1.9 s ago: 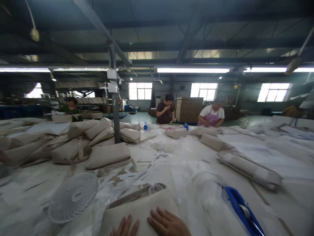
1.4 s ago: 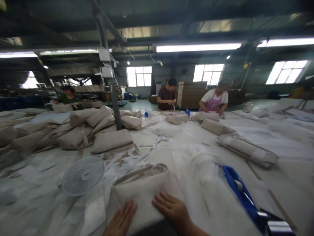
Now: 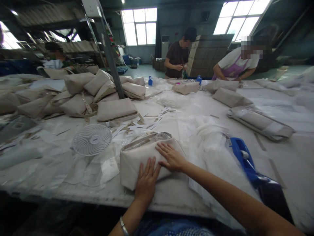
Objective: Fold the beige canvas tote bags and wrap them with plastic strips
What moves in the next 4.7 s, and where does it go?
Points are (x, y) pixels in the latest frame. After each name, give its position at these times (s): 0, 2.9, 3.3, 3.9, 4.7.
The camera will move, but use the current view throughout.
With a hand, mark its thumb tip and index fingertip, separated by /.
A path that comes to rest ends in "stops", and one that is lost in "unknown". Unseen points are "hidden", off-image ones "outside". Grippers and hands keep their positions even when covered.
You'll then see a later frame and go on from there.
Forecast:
beige canvas tote bag: (148, 157) (152, 163) (153, 161) (152, 160) (151, 160)
white padding insert: hidden outside (179, 231) (171, 171) (166, 172)
left hand: (151, 175)/(160, 163) (153, 179)/(162, 165) (148, 177)/(161, 163) (155, 185)/(160, 163) (152, 176)/(159, 162)
right hand: (158, 162)/(156, 147) outside outside/(207, 224) (159, 180)/(156, 177) (174, 179)/(166, 173)

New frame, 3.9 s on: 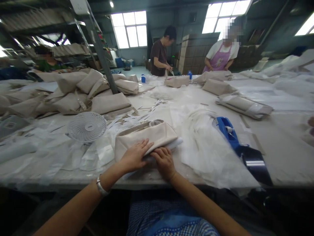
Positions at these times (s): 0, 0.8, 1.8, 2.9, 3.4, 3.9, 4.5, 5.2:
beige canvas tote bag: (146, 141) (144, 141) (144, 141) (142, 144) (140, 143) stops
white padding insert: (164, 150) (159, 151) (165, 148) (167, 145) (161, 141) stops
left hand: (149, 162)/(153, 143) (147, 156)/(152, 143) (144, 156)/(153, 144) (149, 155)/(153, 143) (143, 154)/(150, 142) stops
right hand: (153, 157)/(150, 155) (167, 155)/(159, 151) (175, 143)/(176, 137) (163, 153)/(165, 150) (183, 153)/(182, 151) (189, 152)/(189, 151) (189, 150)/(190, 151) (188, 146)/(189, 149)

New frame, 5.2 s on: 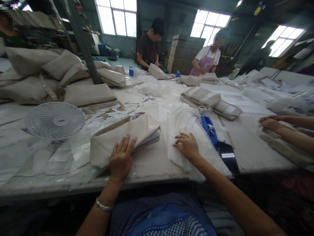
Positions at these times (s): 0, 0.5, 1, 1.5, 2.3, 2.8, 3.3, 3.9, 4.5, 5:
beige canvas tote bag: (125, 139) (125, 139) (125, 139) (124, 138) (120, 132) (121, 133) (123, 134) (123, 135) (124, 137) (125, 138)
white padding insert: (149, 138) (149, 138) (149, 138) (149, 138) (138, 128) (138, 129) (141, 132) (142, 133) (145, 136) (146, 138)
translucent plastic strip: hidden hidden (174, 141) (160, 156) (143, 163) (143, 164) (148, 164) (151, 168) (153, 173) (156, 174)
right hand: (175, 142)/(176, 145) (172, 142)/(171, 140) (173, 140)/(170, 142) (152, 170)/(149, 173) (154, 142)/(149, 138) (143, 142)/(141, 138) (147, 153)/(142, 145) (139, 148)/(143, 139) (138, 157)/(140, 145) (143, 157)/(142, 147)

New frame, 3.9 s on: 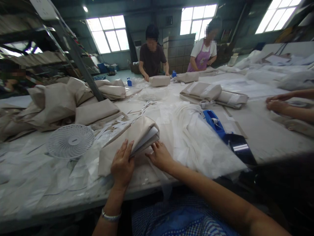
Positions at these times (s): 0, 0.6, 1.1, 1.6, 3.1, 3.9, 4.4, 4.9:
beige canvas tote bag: (129, 144) (130, 146) (131, 146) (130, 146) (135, 149) (114, 121) (129, 139) (139, 145)
white padding insert: (145, 140) (148, 142) (149, 143) (149, 144) (150, 155) (85, 104) (156, 160) (167, 149)
translucent plastic strip: (162, 172) (164, 177) (167, 178) (166, 181) (164, 168) (142, 147) (162, 164) (171, 165)
left hand: (131, 155)/(132, 141) (131, 158)/(134, 144) (131, 160)/(136, 146) (130, 160)/(135, 146) (138, 163)/(147, 151) (118, 136)/(104, 132) (120, 150)/(119, 147) (141, 158)/(141, 156)
right hand: (147, 154)/(149, 145) (147, 163)/(147, 150) (152, 162)/(149, 153) (150, 166)/(147, 154) (159, 152)/(152, 148) (159, 153)/(154, 147) (164, 145)/(155, 151) (162, 141)/(159, 138)

